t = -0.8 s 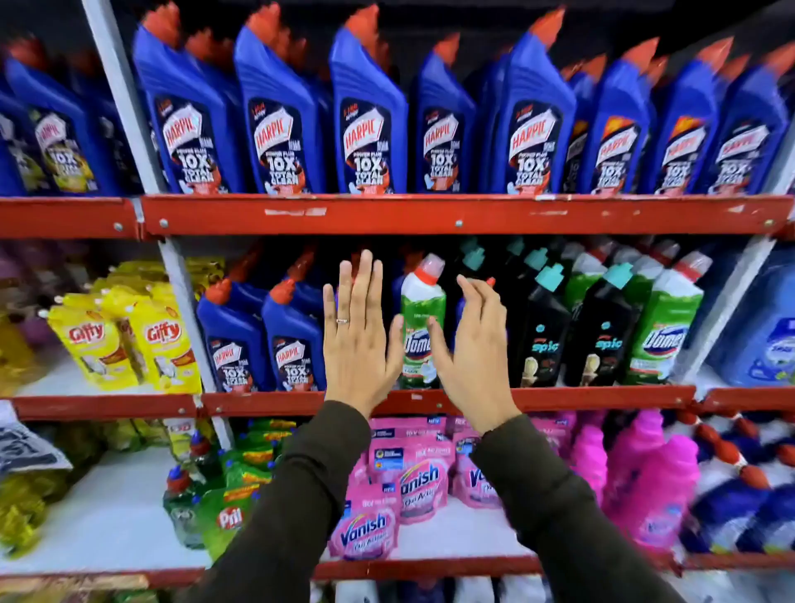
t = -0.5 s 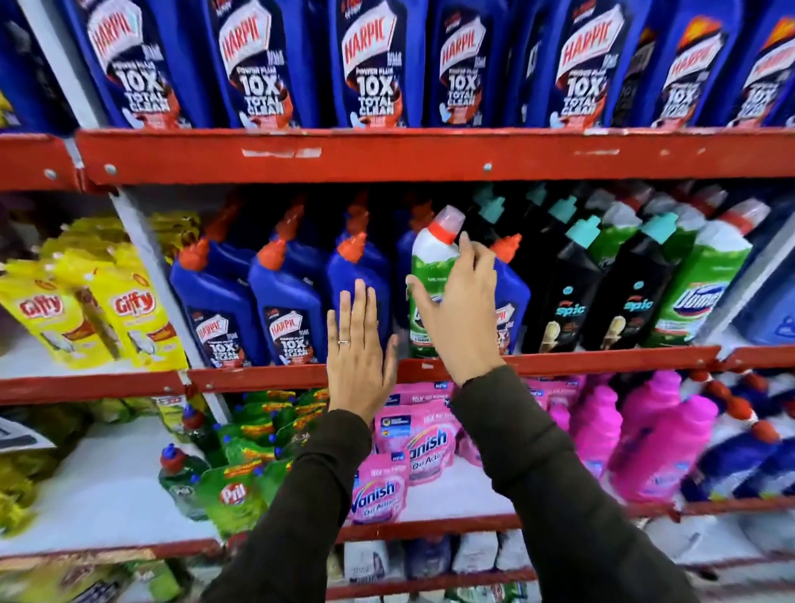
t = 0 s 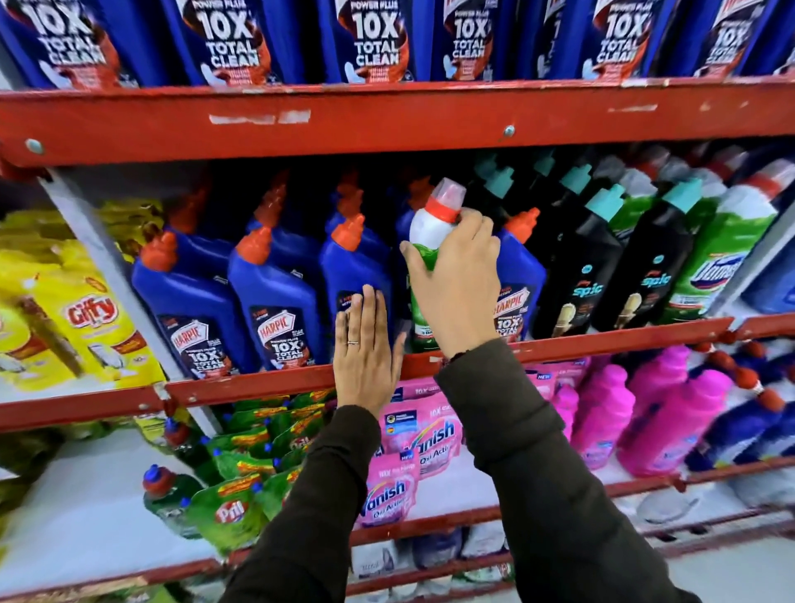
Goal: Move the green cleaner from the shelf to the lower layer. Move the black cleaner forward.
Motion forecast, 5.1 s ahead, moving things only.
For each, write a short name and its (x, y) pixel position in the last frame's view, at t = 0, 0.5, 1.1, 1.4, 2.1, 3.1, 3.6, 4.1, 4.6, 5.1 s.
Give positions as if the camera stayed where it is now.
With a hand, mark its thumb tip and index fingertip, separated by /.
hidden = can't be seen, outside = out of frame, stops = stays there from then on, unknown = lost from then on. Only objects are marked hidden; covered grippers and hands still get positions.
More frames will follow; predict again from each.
green Domex cleaner bottle: (431, 267) (472, 312) (446, 454) (445, 457) (452, 462) stops
blue Harpic bottle with orange cap: (517, 280) (517, 280) (517, 280) (517, 280) (502, 279) (450, 292) stops
black Spic bottle with teal cap: (651, 259) (651, 259) (651, 259) (651, 259) (651, 259) (651, 259) (644, 258) (657, 258) (608, 280) (516, 283)
right hand: (408, 241)/(458, 218) (447, 277)/(499, 253) (428, 452)/(463, 422) (421, 455)/(464, 412) (480, 271)/(521, 244) (542, 223)/(574, 204) (637, 232)/(683, 220) (644, 229)/(691, 221) (606, 223)/(644, 218) (490, 249)/(539, 230)

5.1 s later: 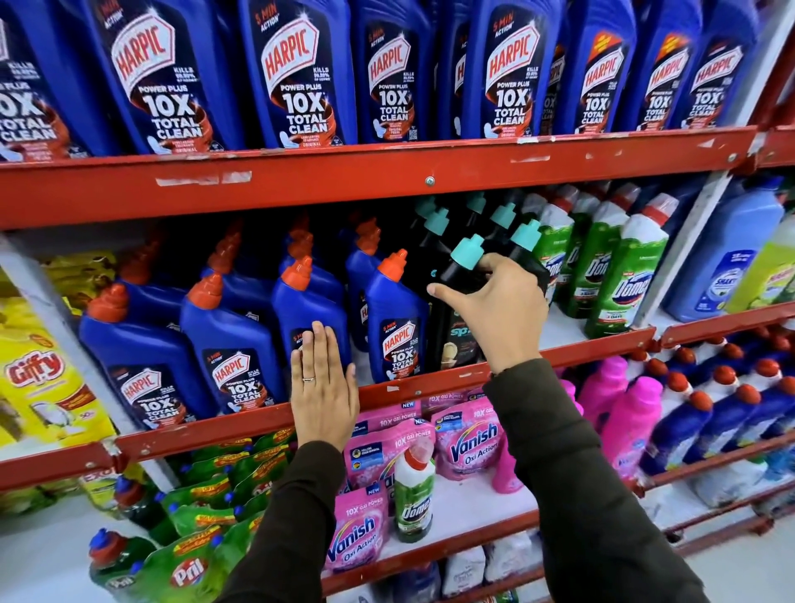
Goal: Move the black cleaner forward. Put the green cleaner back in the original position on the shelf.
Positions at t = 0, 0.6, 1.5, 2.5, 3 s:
green Domex cleaner bottle: (414, 489) (414, 489) (433, 455) (579, 276) (571, 274)
right hand: (428, 281)/(471, 262) (447, 329)/(478, 293) (414, 445)/(446, 405) (563, 262)/(611, 244) (556, 271)/(600, 234)

